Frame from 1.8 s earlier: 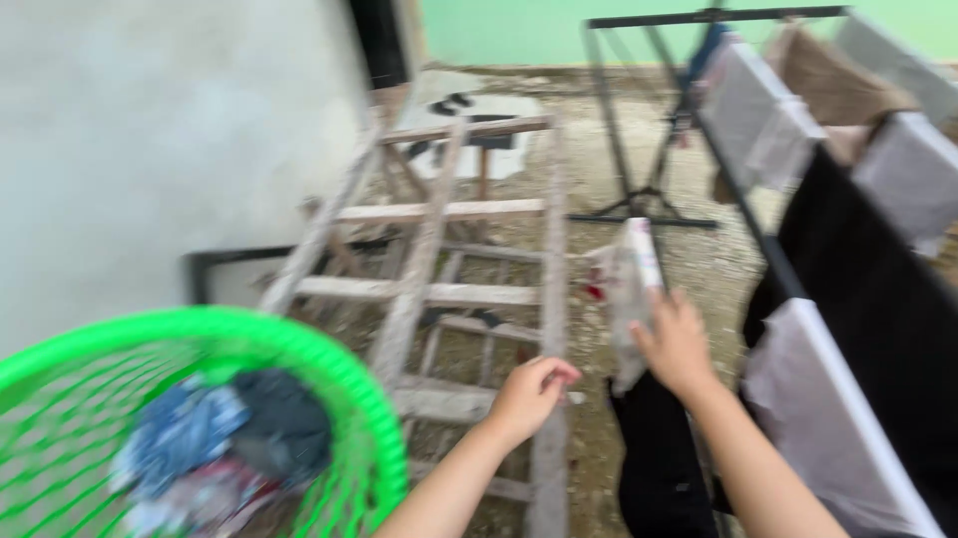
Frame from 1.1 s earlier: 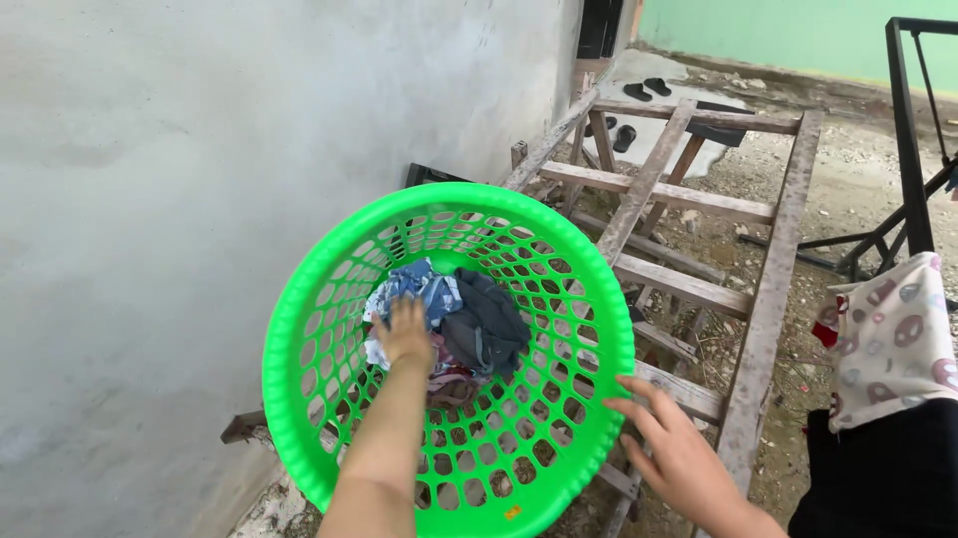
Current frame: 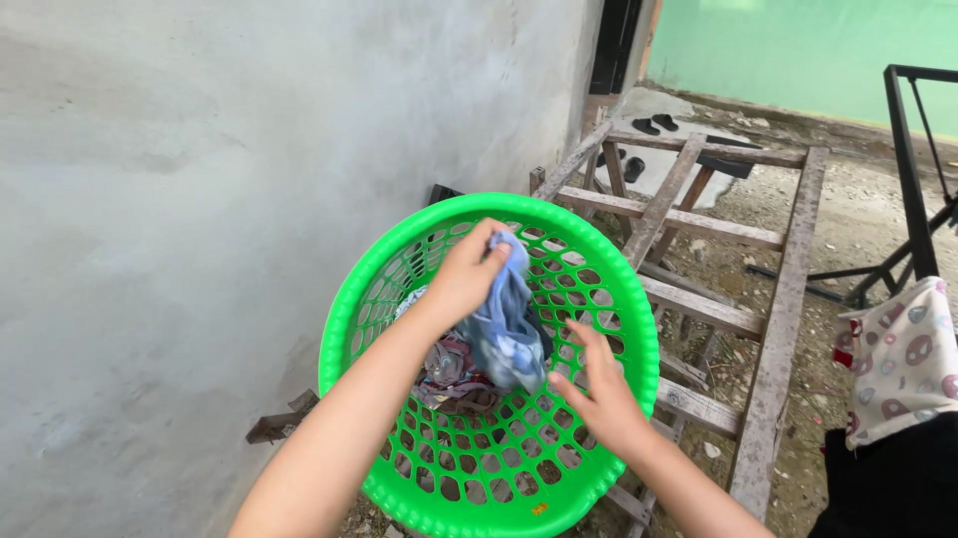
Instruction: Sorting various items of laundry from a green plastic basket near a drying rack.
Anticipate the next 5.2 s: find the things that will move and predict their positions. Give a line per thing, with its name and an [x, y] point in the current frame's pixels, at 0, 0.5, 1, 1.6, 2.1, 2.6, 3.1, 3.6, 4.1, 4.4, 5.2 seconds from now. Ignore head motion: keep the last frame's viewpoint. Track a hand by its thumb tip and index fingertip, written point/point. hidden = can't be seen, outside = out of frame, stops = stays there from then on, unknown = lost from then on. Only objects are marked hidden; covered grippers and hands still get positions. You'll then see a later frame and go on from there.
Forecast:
blue checked shorts: [504, 317] [527, 396] [575, 390] [658, 453] [619, 457] [676, 421] [823, 500] outside [809, 491] [810, 474] [836, 454]
left hand: [504, 248]/[501, 239] [466, 349]/[463, 293] [479, 291]/[505, 276] [623, 426]/[635, 321] [651, 339]/[645, 334] [594, 358]/[615, 289] [657, 435]/[746, 369] [690, 463]/[687, 439] [679, 404]/[722, 392] [703, 411]/[733, 412] [703, 348]/[714, 333]
right hand: [551, 381]/[559, 332] [612, 327]/[582, 325] [684, 309]/[641, 316] [693, 336]/[652, 327] [680, 431]/[679, 414] [699, 441]/[711, 400] outside outside outside outside outside

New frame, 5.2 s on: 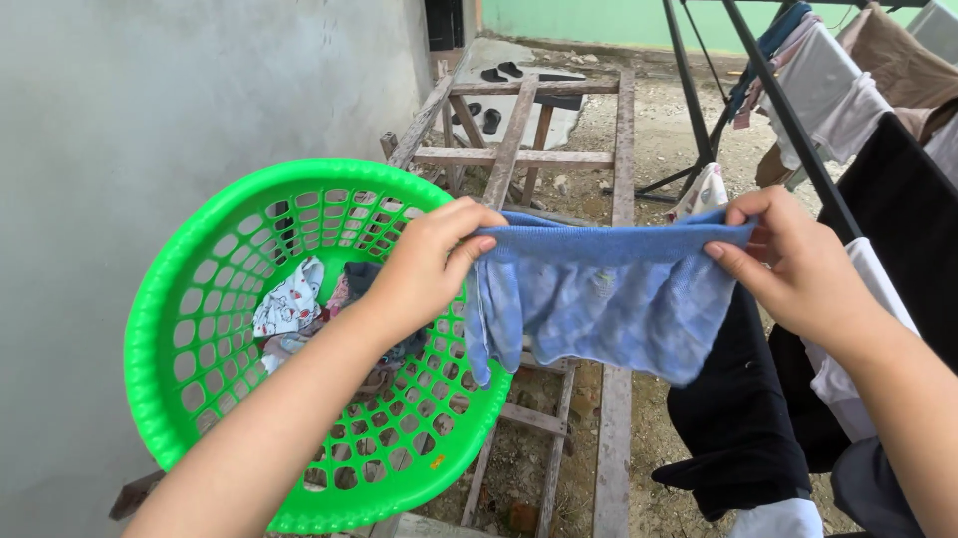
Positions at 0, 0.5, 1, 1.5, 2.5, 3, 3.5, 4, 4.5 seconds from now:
green plastic laundry basket: [317, 344] [317, 344] [317, 344] [317, 344] [317, 344] [297, 347] [326, 320] [307, 346] [307, 346]
blue checked shorts: [602, 291] [584, 320] [535, 353] [570, 518] outside [528, 530] stops
dark navy underwear: [380, 290] [380, 290] [380, 290] [380, 290] [380, 290] [380, 290] [383, 303] [360, 369] [441, 441]
left hand: [489, 239]/[494, 224] [488, 270]/[487, 242] [415, 281]/[410, 243] [457, 480]/[460, 439] outside/[490, 504] [378, 498]/[383, 468] [324, 494]/[305, 490] [342, 355]/[333, 300] [425, 331]/[465, 346]
right hand: [713, 256]/[730, 232] [693, 255]/[715, 213] [625, 357]/[672, 282] [704, 521]/[730, 511] outside/[606, 513] [434, 394]/[431, 356] [419, 351]/[408, 343] [381, 318]/[353, 281] [480, 384]/[459, 330]

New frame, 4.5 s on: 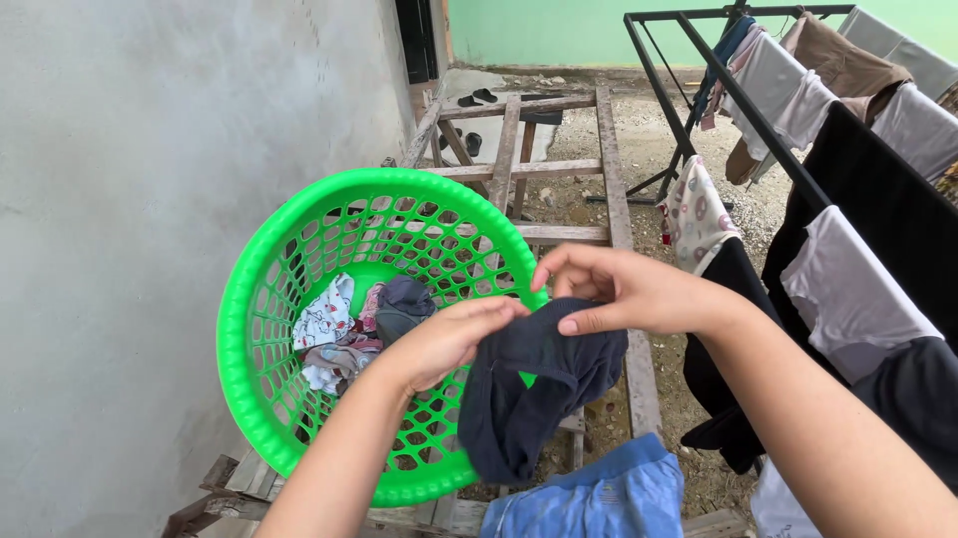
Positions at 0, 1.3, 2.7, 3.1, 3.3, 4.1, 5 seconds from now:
green plastic laundry basket: [383, 336] [383, 336] [383, 336] [420, 333] [429, 319] [389, 325] [389, 325]
dark navy underwear: [536, 381] [683, 299] [652, 366] [613, 365] stops
grey bra: [401, 321] [401, 321] [401, 321] [401, 321] [417, 326] [469, 333] [655, 356]
left hand: [500, 300]/[531, 314] [563, 267]/[551, 255] [571, 424]/[578, 419] [424, 456]/[422, 447] [412, 444]/[412, 438] [460, 319]/[458, 310] [570, 339]/[548, 286]
right hand: [563, 330]/[537, 290] [788, 251]/[798, 245] [617, 381]/[610, 376] [446, 377]/[430, 365] [446, 373]/[439, 367] [477, 295]/[462, 241] [696, 316]/[629, 276]

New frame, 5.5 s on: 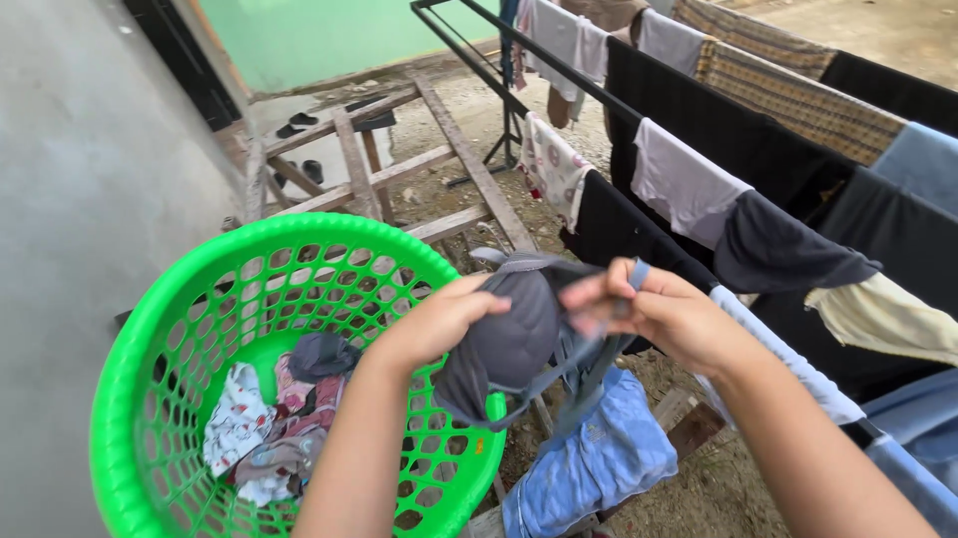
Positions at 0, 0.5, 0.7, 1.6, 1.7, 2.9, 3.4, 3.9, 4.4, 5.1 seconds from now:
green plastic laundry basket: [299, 403] [299, 403] [299, 403] [299, 403] [299, 403] [299, 403] [330, 404] [357, 374] [345, 384] [322, 397]
grey bra: [524, 332] [564, 274] [562, 243] [663, 104] [659, 117] [639, 147] stops
pink and maroon patterned underwear: [277, 465] [277, 465] [277, 465] [277, 465] [277, 465] [277, 465] [277, 465] [277, 465] [281, 464] [253, 377]
left hand: [499, 302]/[518, 282] [574, 191]/[580, 227] [570, 152]/[582, 183] [600, 113]/[606, 127] [598, 126]/[603, 140] [615, 168]/[625, 168] [421, 489]/[394, 480] [412, 511]/[393, 500] [379, 507]/[363, 502] [271, 428]/[220, 429]
right hand: [624, 299]/[617, 306] [596, 313]/[606, 234] [616, 242]/[608, 195] [719, 56]/[735, 48] [711, 69]/[726, 62] [556, 143]/[543, 135] [386, 394]/[374, 400] [312, 432]/[303, 433] [319, 469]/[303, 465] [286, 316]/[244, 318]

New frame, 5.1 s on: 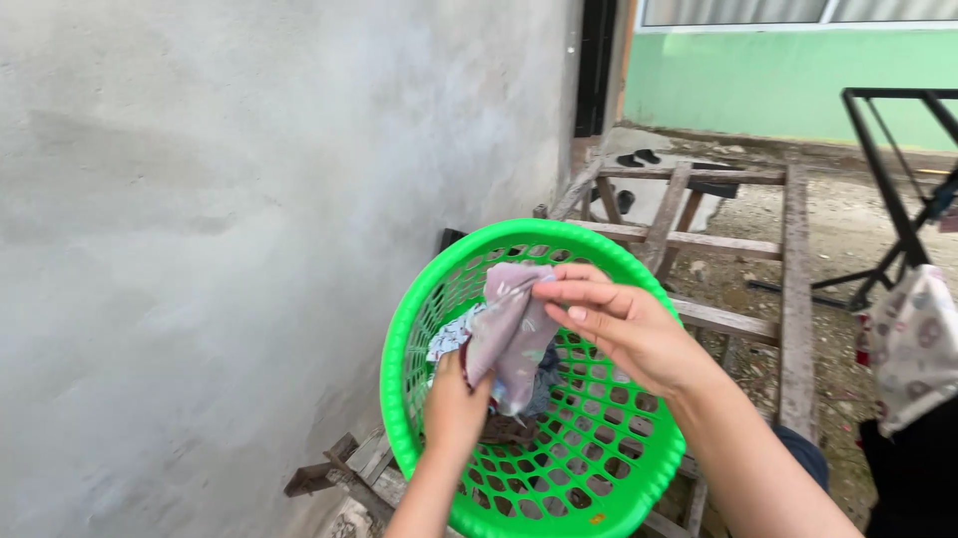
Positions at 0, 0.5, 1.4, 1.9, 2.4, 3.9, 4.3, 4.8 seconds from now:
pink and maroon patterned underwear: [512, 332] [550, 418] [585, 399] [600, 445] [764, 397] [702, 414] [709, 422] [712, 414]
left hand: [493, 372]/[466, 344] [510, 348]/[522, 357] [589, 451]/[561, 402] [564, 402]/[551, 384] [623, 314]/[627, 301] [666, 409]/[660, 380] [673, 429]/[663, 385] [759, 427]/[750, 415]
right hand: [574, 315]/[545, 294] [575, 425]/[587, 360] [636, 407]/[606, 351] [727, 396]/[703, 371] outside [782, 458]/[770, 454] [778, 448]/[771, 432] [745, 389]/[730, 381]

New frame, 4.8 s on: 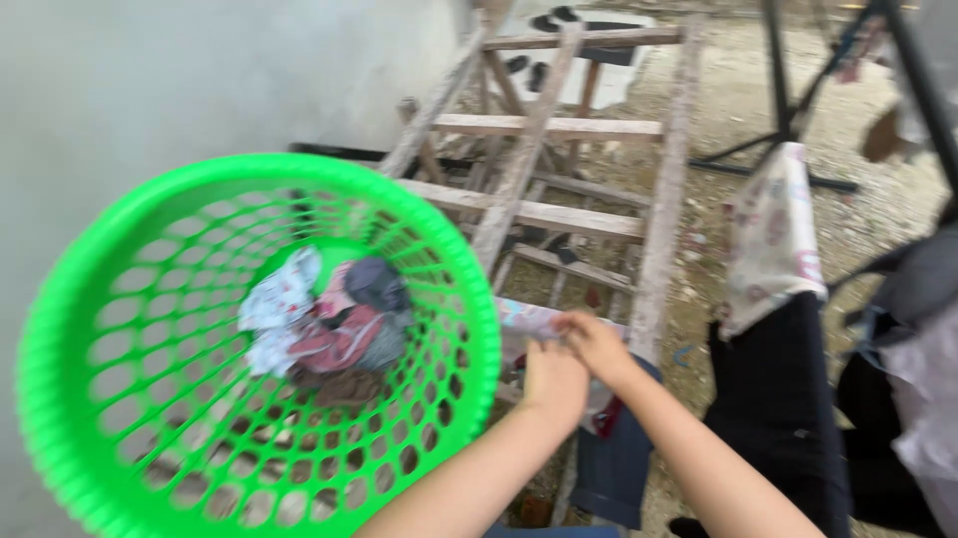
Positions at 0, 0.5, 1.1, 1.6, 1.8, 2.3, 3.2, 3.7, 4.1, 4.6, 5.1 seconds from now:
green plastic laundry basket: [262, 359] [317, 349] [296, 279] [378, 231] [375, 210] [386, 229] [332, 239] stops
pink and maroon patterned underwear: [554, 351] [592, 377] stops
brown underwear: [338, 387] [338, 387] [338, 387] [338, 387] [338, 387] [393, 281] [143, 398] [150, 411] [44, 442] [116, 466] [125, 467]
left hand: [569, 376]/[565, 362] [139, 456]/[90, 431] [129, 379]/[120, 342] [231, 279]/[224, 272] [212, 253]/[228, 258] [212, 275]/[218, 278] [91, 343]/[127, 343] [18, 363]/[68, 368] outside [32, 382]/[38, 410] [84, 381]/[96, 374]
right hand: [566, 332]/[555, 324] [463, 355]/[485, 310] [415, 345]/[437, 281] [478, 284]/[515, 252] [421, 285]/[403, 245] [377, 295]/[377, 287] [154, 344]/[107, 304] [211, 439]/[212, 422] outside/[6, 418] [31, 493]/[53, 483] outside

